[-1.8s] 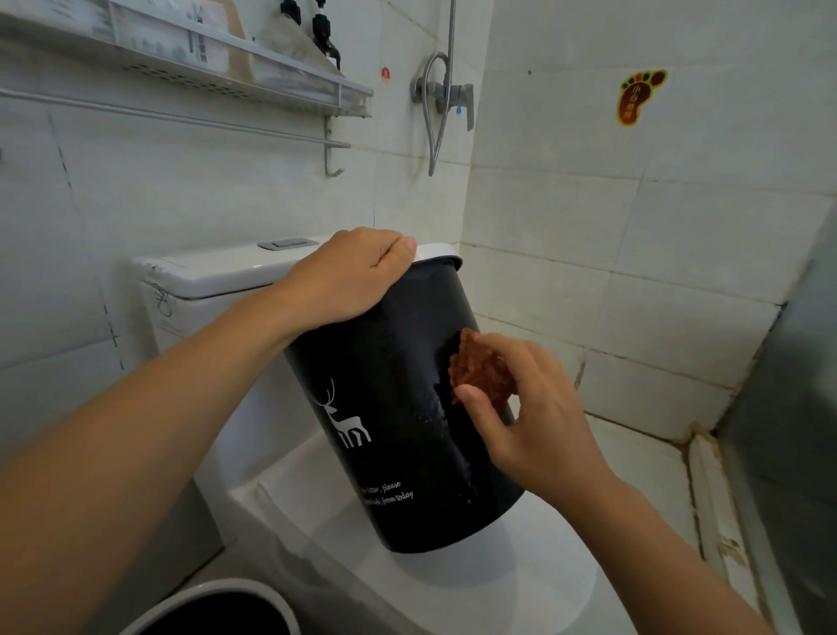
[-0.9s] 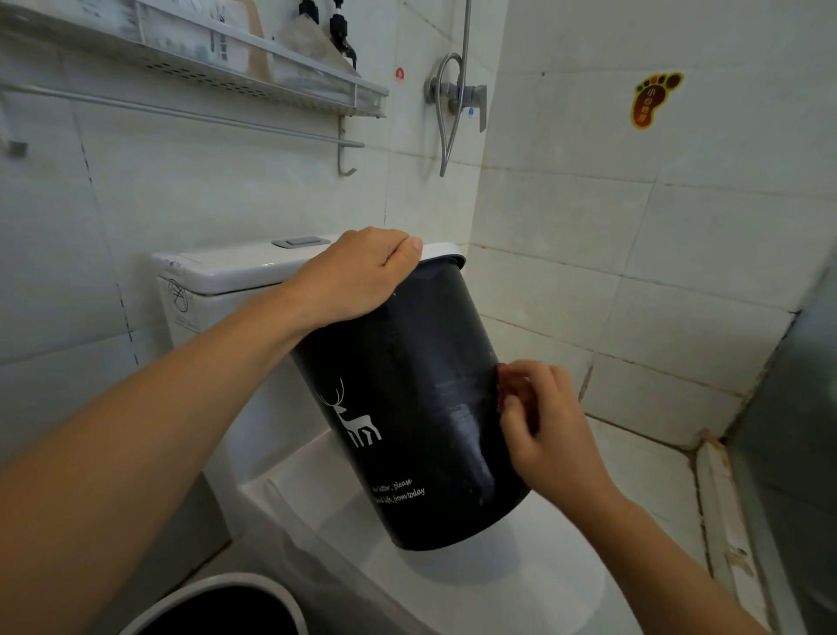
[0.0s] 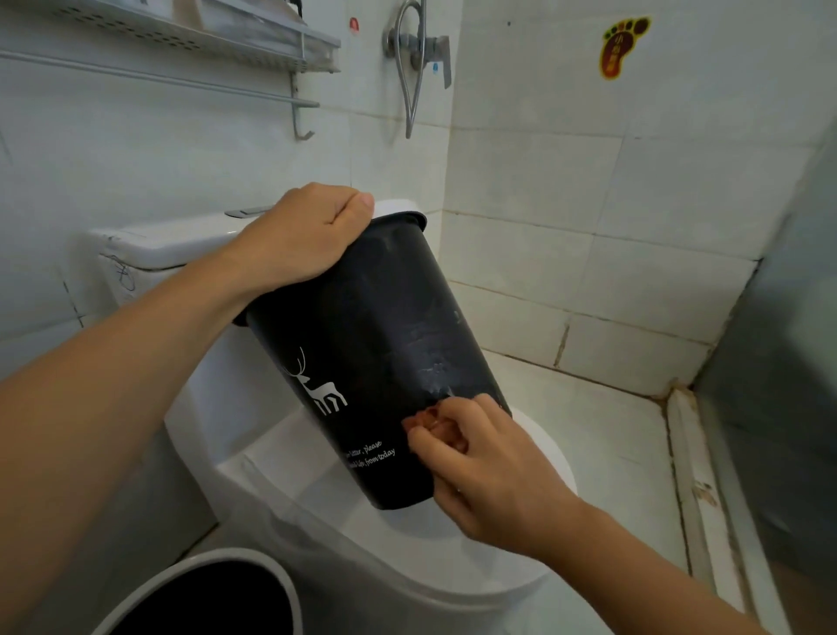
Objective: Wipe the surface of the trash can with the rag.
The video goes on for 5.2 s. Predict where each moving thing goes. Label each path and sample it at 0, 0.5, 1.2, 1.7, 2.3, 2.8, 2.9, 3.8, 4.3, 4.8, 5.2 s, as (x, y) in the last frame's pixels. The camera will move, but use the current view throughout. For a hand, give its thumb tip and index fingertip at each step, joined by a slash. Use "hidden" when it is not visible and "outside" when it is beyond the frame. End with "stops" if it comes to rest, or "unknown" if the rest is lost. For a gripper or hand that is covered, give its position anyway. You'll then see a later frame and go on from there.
black trash can with deer print: (369, 354) (372, 356) (391, 369) (391, 370) (410, 380) (400, 383) (397, 378) (379, 373) (382, 365) (377, 365) (375, 366)
reddish-brown rag: (434, 428) (446, 431) (484, 373) (459, 346) (471, 282) (469, 294) (452, 299) (422, 373) (415, 412) (411, 402) (476, 352)
left hand: (369, 194)/(337, 235) (378, 195)/(343, 237) (379, 211)/(350, 247) (425, 211)/(368, 237) (412, 212)/(373, 236) (392, 213)/(358, 241) (387, 210)/(351, 238) (377, 208)/(350, 239) (394, 198)/(367, 234) (381, 200)/(349, 229) (372, 201)/(341, 225)
right hand: (430, 471)/(412, 433) (440, 471)/(424, 432) (473, 382)/(464, 337) (442, 364)/(447, 315) (452, 300)/(471, 250) (452, 307)/(449, 268) (443, 315)/(436, 274) (414, 401)/(400, 367) (421, 443)/(393, 417) (404, 433)/(387, 402) (465, 359)/(457, 331)

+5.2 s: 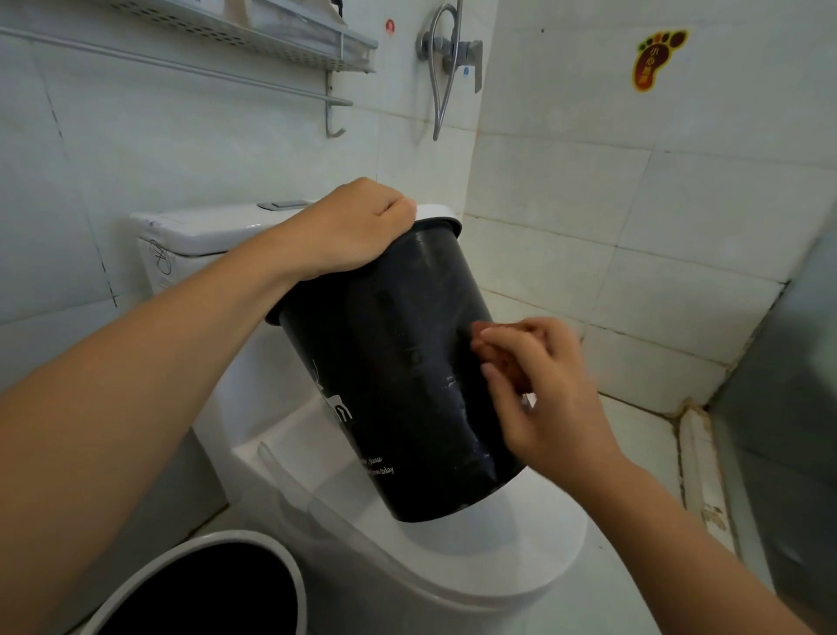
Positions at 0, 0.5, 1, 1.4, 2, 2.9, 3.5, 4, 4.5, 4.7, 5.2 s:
black trash can with deer print: (399, 363) (408, 365) (407, 365) (404, 364) (404, 362) (396, 355) (392, 364) (433, 381) (418, 378) (407, 371) (411, 371)
reddish-brown rag: (500, 356) (528, 338) (489, 342) (484, 344) (521, 338) (437, 414) (525, 373) (564, 340) (524, 340) (499, 376) (513, 359)
left hand: (407, 201)/(376, 223) (417, 203)/(385, 228) (421, 198)/(392, 228) (417, 198)/(387, 224) (409, 197)/(382, 225) (396, 197)/(373, 227) (389, 199)/(353, 223) (456, 224)/(431, 247) (449, 206)/(389, 237) (433, 204)/(378, 235) (440, 204)/(386, 234)
right hand: (489, 362)/(482, 334) (504, 353)/(519, 308) (496, 361)/(499, 304) (472, 373)/(485, 303) (503, 349)/(522, 308) (439, 432)/(423, 401) (509, 378)/(513, 361) (546, 343)/(551, 321) (508, 360)/(531, 305) (485, 398)/(493, 342) (495, 372)/(505, 335)

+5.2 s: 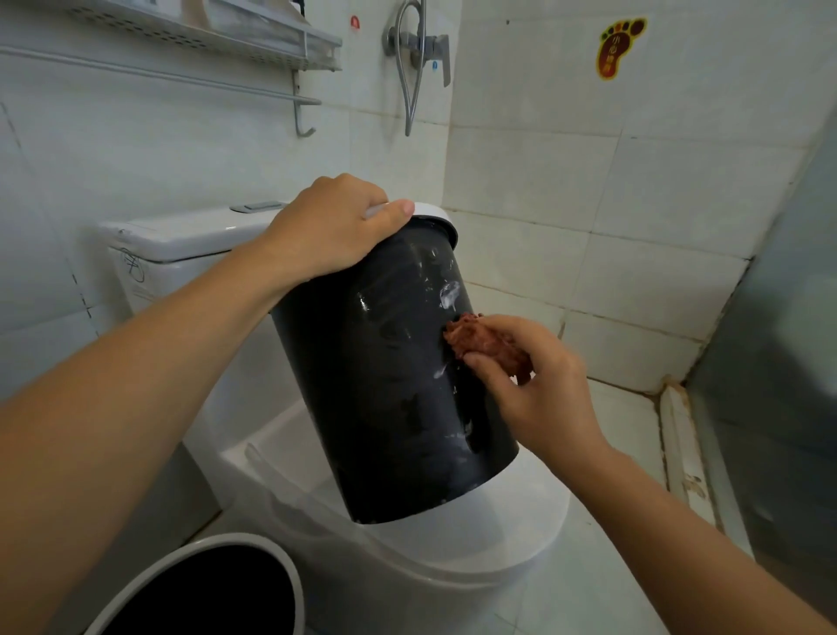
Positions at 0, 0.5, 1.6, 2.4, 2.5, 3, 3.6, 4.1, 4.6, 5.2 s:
black trash can with deer print: (390, 363) (383, 359) (390, 359) (391, 372) (392, 372) (407, 374) (408, 385) (421, 389) (428, 394) (424, 387)
reddish-brown rag: (485, 344) (488, 431) (520, 366) (483, 389) (476, 385) (497, 333) (481, 385) (477, 324) (502, 270) (519, 254)
left hand: (407, 199)/(357, 231) (413, 197)/(359, 227) (411, 197)/(354, 224) (412, 204)/(354, 231) (411, 203)/(356, 232) (421, 203)/(364, 234) (429, 207)/(368, 239) (443, 211)/(380, 240) (452, 210)/(393, 241) (450, 208)/(393, 242)
right hand: (469, 358)/(477, 322) (476, 443)/(486, 413) (494, 363)/(505, 357) (461, 390)/(466, 380) (454, 391)/(458, 374) (471, 334)/(494, 335) (459, 385)/(478, 380) (453, 326)/(464, 313) (477, 270)/(488, 266) (490, 248)/(513, 267)

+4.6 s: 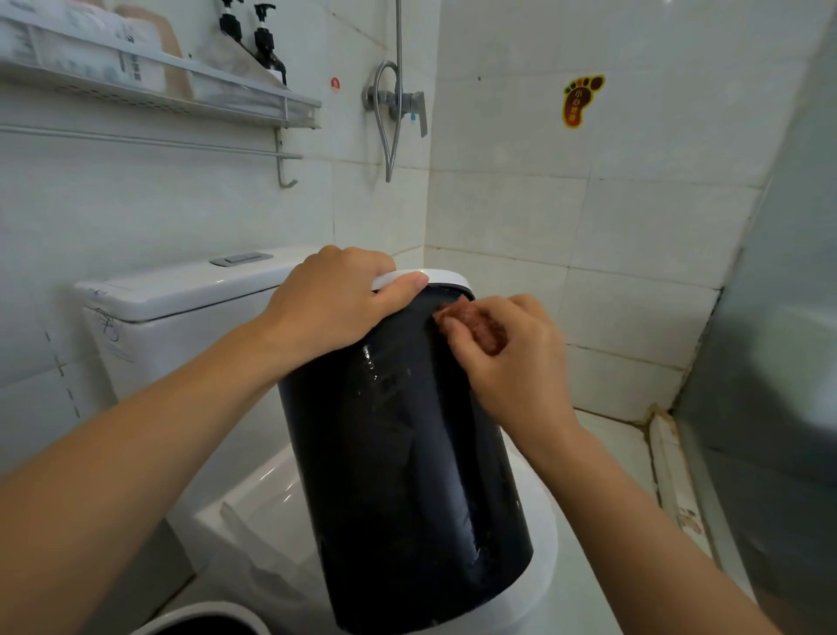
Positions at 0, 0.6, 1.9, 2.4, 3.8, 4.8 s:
black trash can with deer print: (403, 452) (398, 446) (385, 451) (370, 430) (372, 429) (381, 453)
reddish-brown rag: (472, 325) (487, 308) (432, 463) (446, 507) (450, 472) (448, 302)
left hand: (421, 270)/(365, 299) (418, 269)/(365, 301) (407, 262)/(358, 297) (383, 260)/(336, 294) (378, 263)/(328, 298) (380, 272)/(333, 307)
right hand: (448, 325)/(458, 320) (460, 303)/(483, 321) (409, 471)/(416, 461) (422, 522)/(423, 507) (425, 480)/(448, 463) (420, 302)/(446, 309)

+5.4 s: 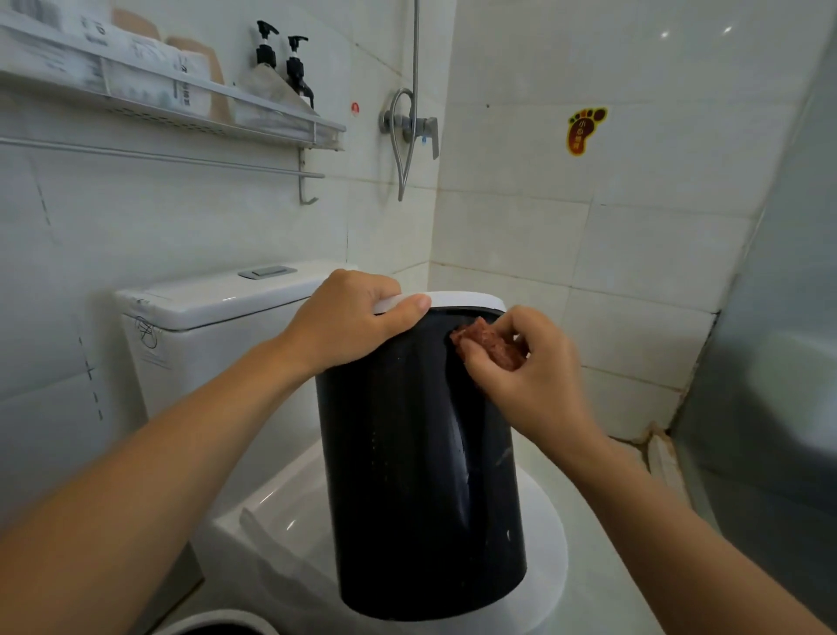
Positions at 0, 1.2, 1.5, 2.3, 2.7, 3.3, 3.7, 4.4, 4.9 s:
black trash can with deer print: (421, 454) (393, 418) (390, 422) (384, 421) (403, 439) (404, 436) (404, 434) (394, 434) (409, 440)
reddish-brown rag: (489, 343) (479, 516) (433, 441) (482, 483) (514, 404) (510, 432) (513, 423) (430, 476) (519, 402)
left hand: (424, 298)/(368, 323) (399, 278)/(364, 307) (403, 278)/(372, 309) (386, 277)/(355, 309) (395, 283)/(361, 313) (396, 282)/(360, 308) (393, 284)/(357, 307) (395, 283)/(360, 309) (400, 282)/(366, 311)
right hand: (464, 344)/(491, 352) (460, 520)/(449, 518) (414, 443)/(418, 421) (463, 482)/(475, 472) (541, 391)/(520, 384) (516, 438)/(524, 389) (503, 446)/(503, 387) (454, 515)/(436, 456) (528, 402)/(513, 401)

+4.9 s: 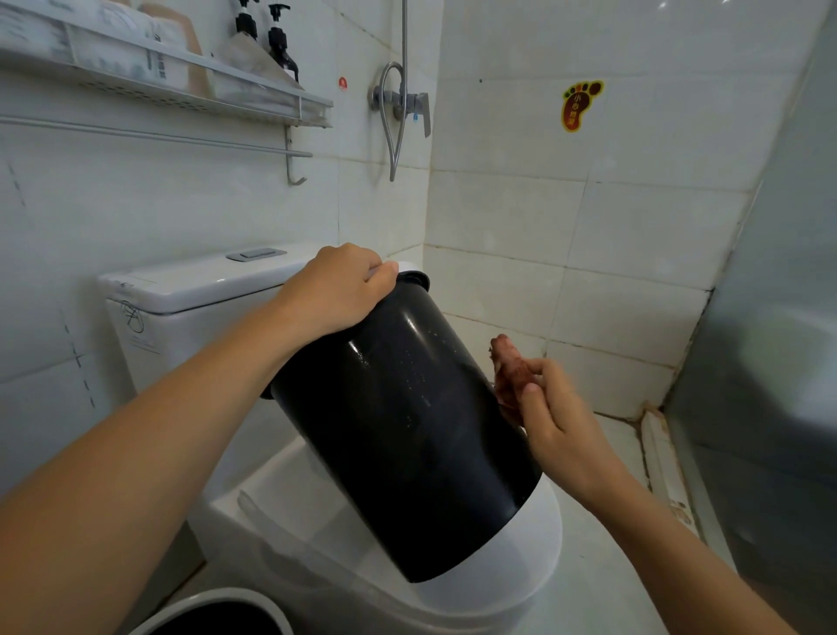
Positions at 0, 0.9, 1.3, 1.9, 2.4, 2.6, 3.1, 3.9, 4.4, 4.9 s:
black trash can with deer print: (403, 419) (412, 421) (423, 401) (432, 400) (422, 411) (423, 415) (426, 416) (432, 417) (437, 422) (431, 419)
reddish-brown rag: (513, 378) (502, 373) (501, 385) (505, 375) (489, 372) (500, 363) (464, 298) (465, 316) (478, 316) (493, 344)
left hand: (391, 260)/(356, 290) (396, 263)/(358, 294) (397, 271)/(413, 287) (432, 251)/(407, 276) (427, 257)/(400, 281) (426, 257)/(401, 283) (411, 254)/(384, 291) (420, 256)/(389, 293) (432, 257)/(399, 293) (421, 257)/(391, 294)
right hand: (522, 378)/(506, 378) (506, 376)/(492, 361) (501, 384)/(504, 349) (520, 370)/(510, 325) (483, 389)/(484, 347) (486, 368)/(490, 331) (460, 304)/(451, 266) (457, 334)/(443, 299) (475, 325)/(464, 290) (487, 352)/(476, 316)

